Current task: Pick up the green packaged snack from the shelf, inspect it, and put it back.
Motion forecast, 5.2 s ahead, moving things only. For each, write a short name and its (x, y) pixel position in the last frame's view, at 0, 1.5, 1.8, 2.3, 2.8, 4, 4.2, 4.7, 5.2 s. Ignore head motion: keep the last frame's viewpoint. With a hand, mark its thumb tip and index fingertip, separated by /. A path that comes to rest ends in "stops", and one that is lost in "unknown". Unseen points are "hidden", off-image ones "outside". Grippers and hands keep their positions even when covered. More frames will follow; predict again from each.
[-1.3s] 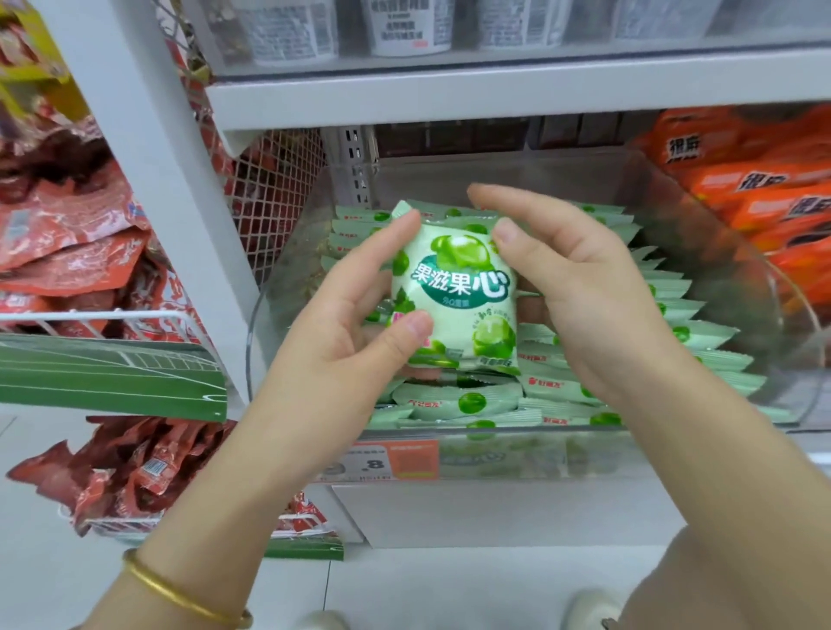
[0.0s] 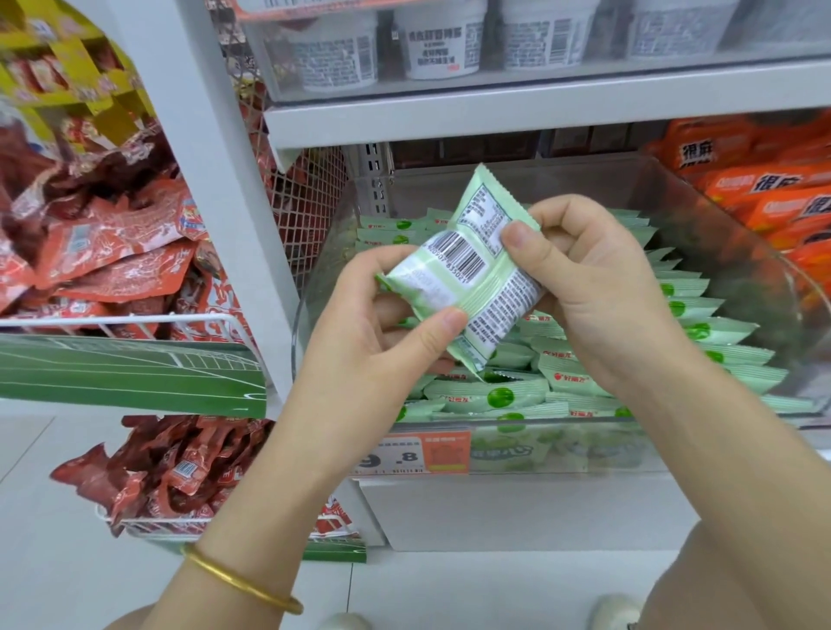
green candy packet: (467, 270) (396, 297) (385, 307) (373, 307) hidden hidden hidden hidden hidden
green candy packet: hidden hidden hidden hidden hidden (491, 307) (493, 295) (498, 298) (483, 274)
left hand: (466, 318)/(439, 258) (429, 380)/(373, 350) (430, 382)/(372, 344) (431, 380)/(376, 344) (424, 365)/(384, 292) (484, 351)/(487, 253) (492, 355)/(485, 246) (493, 357)/(492, 248) (483, 319)/(462, 252)
right hand: (508, 228)/(514, 232) (365, 281)/(397, 251) (376, 308)/(381, 281) (380, 326)/(386, 321) (388, 294)/(390, 294) (520, 232)/(515, 227) (524, 231)/(517, 180) (525, 248)/(525, 211) (547, 215)/(504, 221)

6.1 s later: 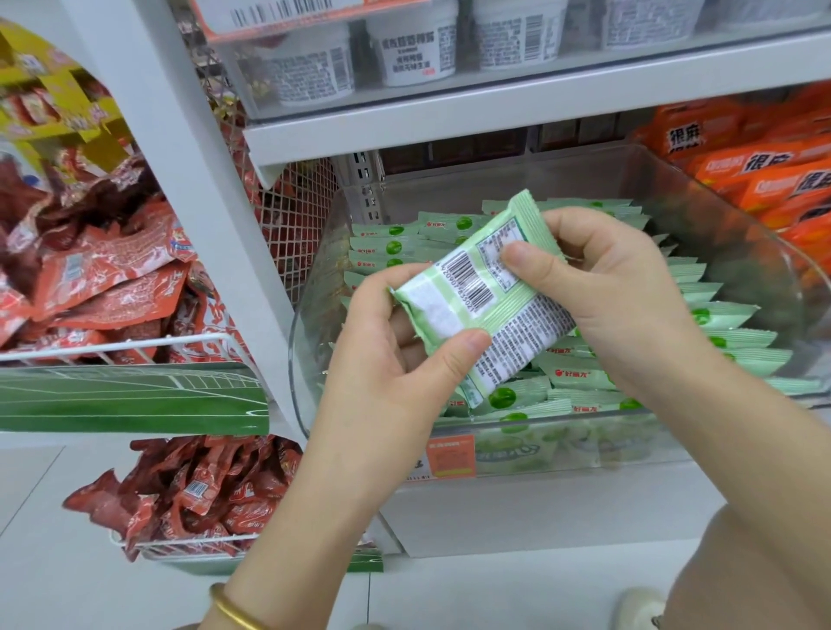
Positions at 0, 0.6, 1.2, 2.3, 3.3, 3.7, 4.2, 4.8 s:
green candy packet: (487, 299) (451, 309) (431, 244) (368, 313) (374, 317) hidden hidden hidden
green candy packet: hidden hidden hidden hidden (365, 287) (365, 287) (376, 295) (457, 226)
left hand: (484, 341)/(458, 277) (405, 295)/(365, 239) (413, 337)/(385, 314) (395, 372)/(375, 352) (390, 348)/(366, 295) (403, 318)/(375, 287) (416, 330)/(375, 296) (393, 310)/(365, 275)
right hand: (506, 251)/(497, 239) (512, 285)/(481, 208) (444, 245)/(447, 238) (376, 323)/(387, 302) (395, 280)/(389, 280) (401, 284)/(401, 292) (393, 272)/(397, 284) (519, 193)/(509, 198)

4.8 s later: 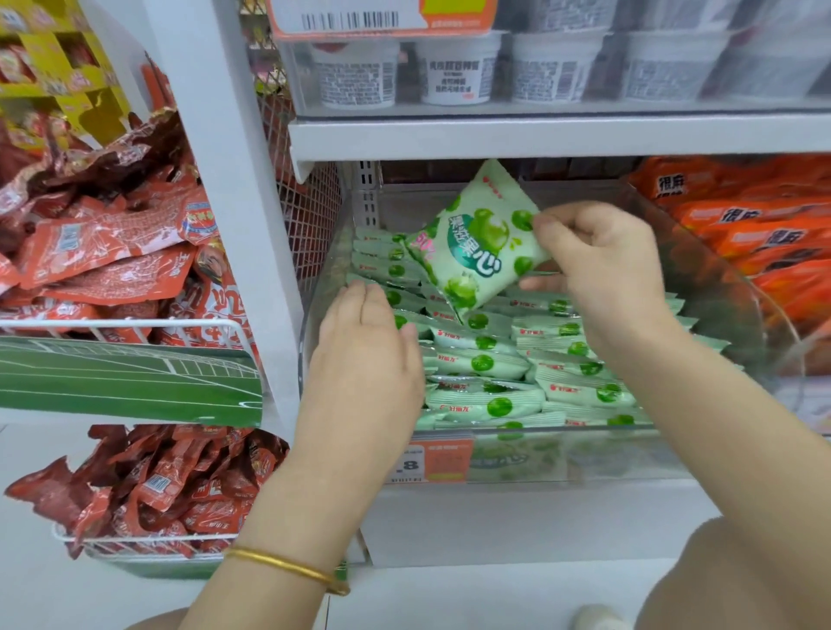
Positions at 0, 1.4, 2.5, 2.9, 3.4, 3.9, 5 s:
green candy packet: (476, 240) (496, 282) (496, 291) (483, 290) (469, 245) (393, 276) (384, 292)
left hand: (403, 313)/(376, 277) (474, 317)/(453, 271) (494, 326)/(476, 252) (423, 301)/(436, 299) (380, 308)/(377, 282) (420, 335)/(380, 293) (419, 314)/(382, 302)
right hand: (531, 217)/(523, 220) (519, 255)/(517, 253) (528, 245)/(521, 254) (520, 289)/(503, 237) (486, 258)/(494, 261) (401, 261)/(424, 253) (418, 294)/(414, 290)

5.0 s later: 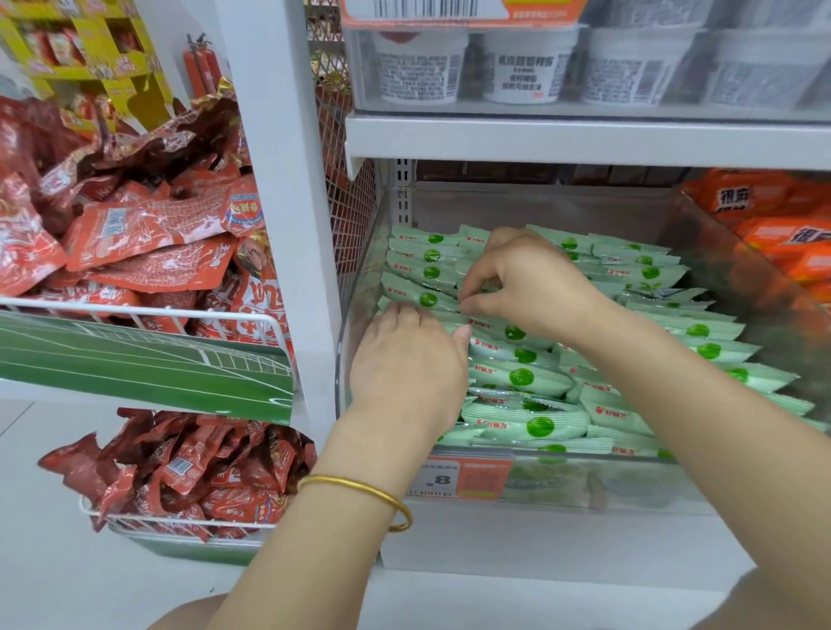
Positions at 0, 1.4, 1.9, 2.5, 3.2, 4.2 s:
green candy packet: (422, 270) (432, 273) (455, 226) (596, 229) (545, 254) (542, 288)
left hand: (457, 321)/(417, 305) (464, 332)/(422, 288) (466, 327)/(424, 287) (502, 303)/(489, 256) (444, 272)/(432, 225) (530, 311)/(498, 258)
right hand: (455, 299)/(452, 295) (458, 258)/(465, 257) (501, 213)/(512, 212) (644, 240)/(648, 245) (606, 251)/(613, 256) (579, 261)/(576, 271)

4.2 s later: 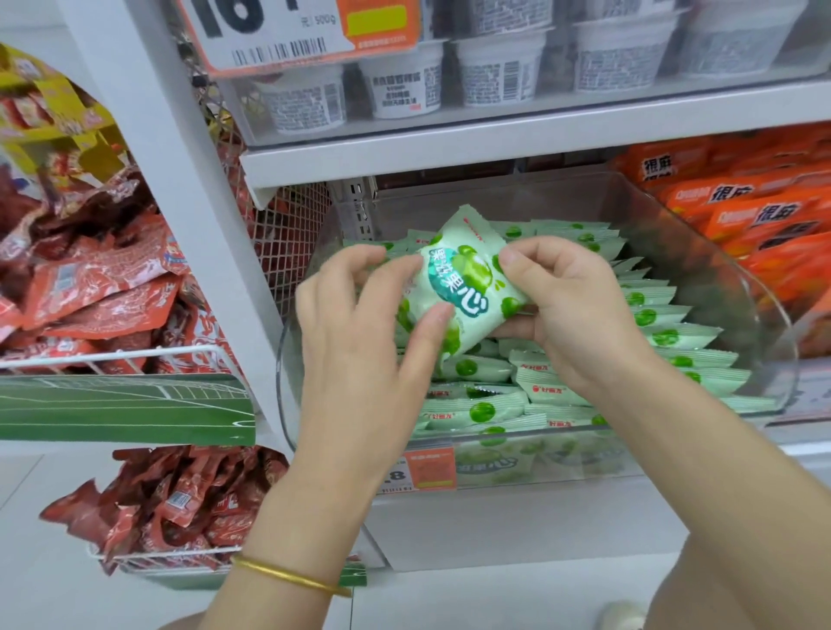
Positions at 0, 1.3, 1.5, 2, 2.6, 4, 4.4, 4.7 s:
green candy packet: (458, 282) (461, 289) (445, 284) (447, 228) (374, 281) (353, 302) hidden hidden
left hand: (442, 306)/(414, 260) (470, 331)/(420, 239) (411, 301)/(390, 287) (339, 297)/(347, 275) (403, 338)/(369, 321) (377, 349)/(345, 291) (387, 316)/(358, 275) (399, 310)/(364, 292)
right hand: (495, 251)/(490, 261) (490, 248)/(502, 246) (513, 241)/(493, 244) (460, 237)/(462, 213) (372, 262)/(384, 245) (375, 302)/(371, 308) (420, 254)/(396, 242) (395, 270)/(382, 269)

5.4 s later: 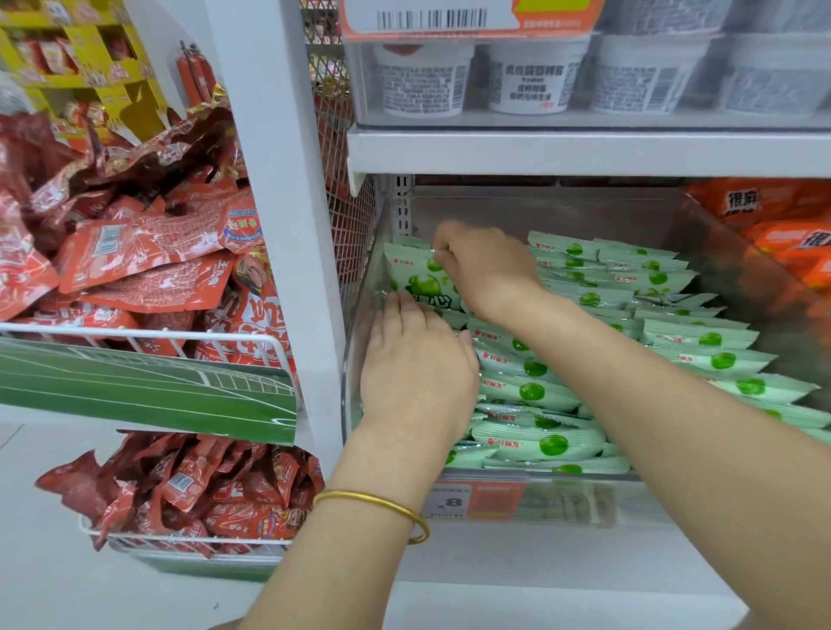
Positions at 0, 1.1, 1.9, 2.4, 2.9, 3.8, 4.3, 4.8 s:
green candy packet: (423, 278) (574, 320) (589, 316) (578, 301) (572, 303) (552, 316) (556, 264) (453, 252)
left hand: (457, 324)/(418, 293) (551, 347)/(544, 230) (556, 365)/(561, 237) (606, 365)/(513, 255) (518, 316)/(547, 281) (492, 309)/(476, 273) (422, 270)/(438, 279) (457, 323)/(429, 305)
right hand: (449, 248)/(439, 250) (599, 251)/(586, 228) (600, 256)/(586, 204) (581, 271)/(585, 261) (589, 258)/(584, 241) (596, 264)/(574, 260) (552, 281)/(561, 256) (464, 242)/(473, 228)

